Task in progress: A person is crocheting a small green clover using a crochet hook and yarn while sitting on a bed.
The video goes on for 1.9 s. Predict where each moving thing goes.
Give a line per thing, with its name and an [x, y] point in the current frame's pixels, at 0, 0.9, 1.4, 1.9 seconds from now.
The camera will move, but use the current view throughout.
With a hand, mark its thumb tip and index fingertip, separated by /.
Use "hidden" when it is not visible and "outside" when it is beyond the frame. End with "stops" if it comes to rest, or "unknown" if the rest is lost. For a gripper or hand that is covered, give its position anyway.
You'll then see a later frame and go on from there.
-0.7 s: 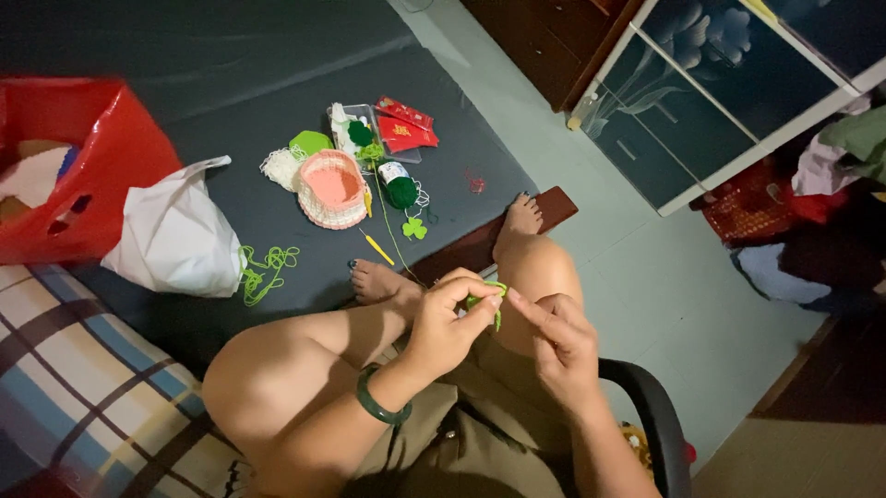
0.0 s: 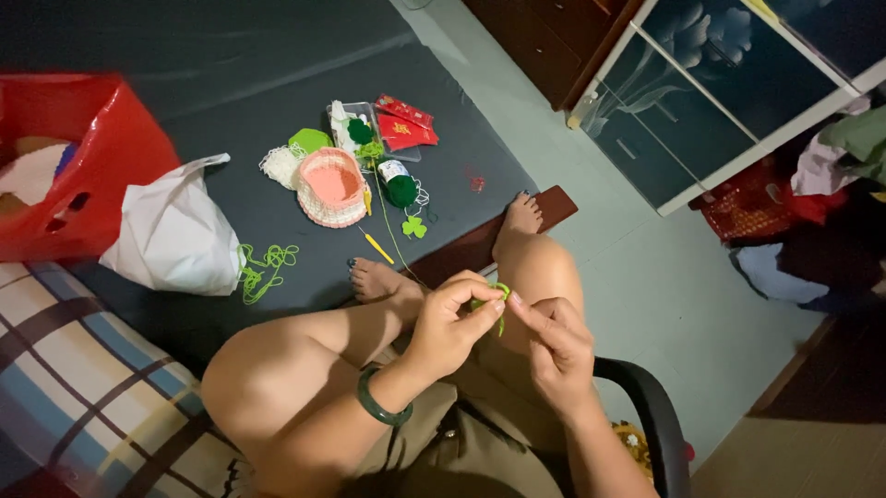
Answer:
left hand: [503, 306]/[503, 300] [504, 298]/[507, 279] [502, 310]/[506, 282] [488, 310]/[500, 295]
right hand: [541, 323]/[514, 298] [537, 318]/[517, 295] [524, 306]/[515, 292] [542, 316]/[518, 309]

